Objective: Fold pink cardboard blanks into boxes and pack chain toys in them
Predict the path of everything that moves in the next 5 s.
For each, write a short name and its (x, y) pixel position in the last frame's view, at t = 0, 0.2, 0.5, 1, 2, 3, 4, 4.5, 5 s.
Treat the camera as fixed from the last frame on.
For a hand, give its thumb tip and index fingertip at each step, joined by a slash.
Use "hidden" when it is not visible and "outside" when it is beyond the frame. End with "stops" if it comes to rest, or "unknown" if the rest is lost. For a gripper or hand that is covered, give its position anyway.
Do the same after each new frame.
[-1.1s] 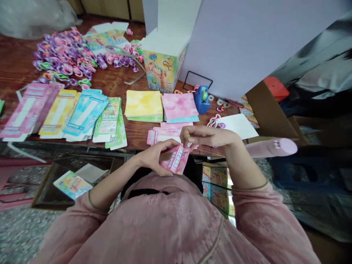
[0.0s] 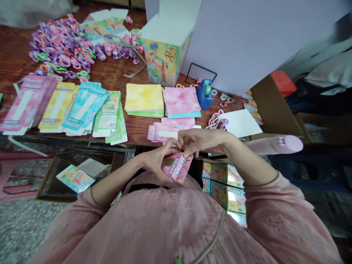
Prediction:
pink cardboard window box: (176, 166) (179, 178) (161, 145) (91, 112) (94, 110) stops
pink cardboard window box: (168, 133) (168, 133) (168, 133) (174, 133) (175, 144) (184, 151) (181, 154) (180, 152) (174, 151)
clear plastic film scrap: hidden hidden hidden hidden hidden hidden hidden (146, 124) (116, 103)
left hand: (170, 188)/(184, 150) (166, 198)/(192, 142) (160, 165)/(166, 128) (135, 104)/(122, 91) (189, 147)/(184, 156) (183, 159)/(174, 140) (172, 142)/(168, 146) (150, 126)/(145, 123) (120, 92)/(116, 92)
right hand: (182, 159)/(183, 148) (183, 170)/(177, 162) (179, 145)/(179, 141) (186, 137)/(192, 123) (193, 132)/(199, 119) (192, 144)/(190, 129) (193, 142)/(192, 131) (195, 141)/(196, 132) (192, 140)/(193, 133)

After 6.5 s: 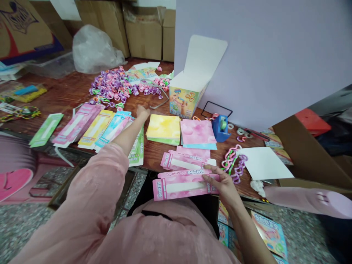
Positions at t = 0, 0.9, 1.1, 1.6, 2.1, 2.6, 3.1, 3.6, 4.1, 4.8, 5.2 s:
pink cardboard window box: (185, 184) (178, 194) (180, 195) (185, 198) (188, 199) (184, 201) (189, 201) (193, 178) (195, 178) (190, 184) (193, 191)
right hand: (203, 176)/(204, 168) (196, 183)/(196, 173) (197, 183)/(199, 176) (197, 193)/(199, 184) (197, 195)/(198, 184) (194, 198)/(191, 183) (196, 195)/(192, 180) (213, 175)/(214, 163) (216, 186)/(213, 179) (211, 192)/(207, 192) (204, 188)/(206, 186)

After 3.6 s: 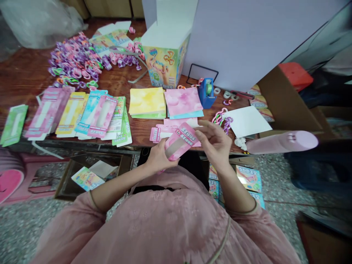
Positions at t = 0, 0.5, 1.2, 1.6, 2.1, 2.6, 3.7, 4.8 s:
pink cardboard window box: (179, 144) (180, 142) (175, 148) (179, 154) (179, 154) (179, 156) (179, 158) (174, 148)
left hand: (178, 160)/(170, 140) (174, 156)/(166, 133) (181, 153)/(168, 134) (186, 159)/(176, 139) (185, 160)/(177, 140) (185, 160)/(178, 141) (185, 163)/(182, 146) (182, 162)/(177, 135)
right hand: (195, 134)/(196, 123) (197, 142)/(195, 138) (195, 150)/(190, 150) (188, 148)/(190, 146) (196, 150)/(193, 153) (200, 147)/(201, 146) (188, 154)/(186, 153) (185, 151)/(185, 154)

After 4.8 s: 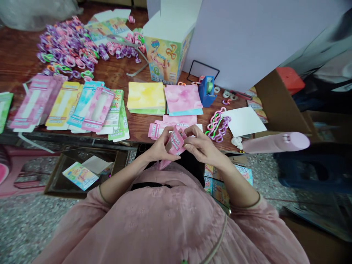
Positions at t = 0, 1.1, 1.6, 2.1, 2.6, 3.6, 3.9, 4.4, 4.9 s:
pink cardboard window box: (174, 144) (175, 140) (173, 143) (176, 144) (171, 139) (165, 135) (165, 135) (161, 131) (162, 133)
left hand: (181, 159)/(177, 131) (181, 148)/(170, 131) (182, 148)/(175, 135) (181, 150)/(179, 139) (175, 145)/(168, 129) (172, 137)/(159, 122) (173, 135)/(160, 121) (171, 134)/(154, 121) (173, 137)/(156, 121)
right hand: (185, 147)/(184, 150) (188, 143)/(184, 136) (186, 143)/(181, 140) (181, 141)/(187, 132) (196, 111)/(194, 113) (212, 97)/(210, 102) (215, 93)/(214, 99) (174, 124)/(175, 131) (170, 126)/(174, 133)

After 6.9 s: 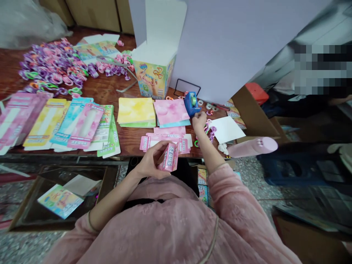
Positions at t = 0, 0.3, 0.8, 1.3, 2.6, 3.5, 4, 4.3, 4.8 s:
pink cardboard window box: (168, 158) (167, 160) (172, 168) (174, 172) (91, 107) (97, 126) stops
pink cardboard window box: (164, 142) (164, 142) (164, 142) (164, 142) (166, 143) (171, 141) (168, 162) (168, 169) (177, 164)
left hand: (172, 175)/(173, 145) (167, 182)/(169, 151) (166, 192)/(173, 159) (169, 197)/(174, 163) (108, 104)/(88, 92) (172, 145)/(168, 141) (178, 152)/(182, 166) (178, 155)/(188, 164) (171, 166)/(164, 153)
right hand: (197, 112)/(197, 112) (184, 120)/(184, 125) (179, 155)/(183, 157) (179, 161)/(184, 160) (185, 139)/(188, 127) (186, 136)/(198, 132) (184, 155)/(181, 136) (184, 162)/(178, 146) (188, 157)/(188, 148)

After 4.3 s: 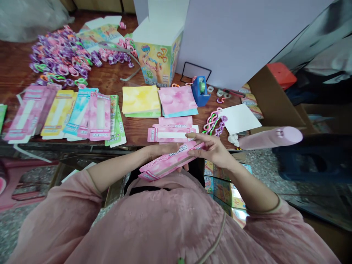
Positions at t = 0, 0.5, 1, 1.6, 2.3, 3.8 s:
pink cardboard window box: (171, 161) (181, 156) (180, 163) (181, 165) (179, 152) (180, 151)
left hand: (182, 146)/(193, 157) (175, 158)/(168, 144) (175, 169)/(168, 160) (175, 167)/(168, 160) (175, 158)/(170, 141) (180, 160)/(173, 138)
right hand: (188, 154)/(182, 137) (193, 149)/(193, 140) (190, 158)/(193, 152) (188, 155)/(189, 145) (194, 146)/(196, 146) (175, 144)/(176, 142)

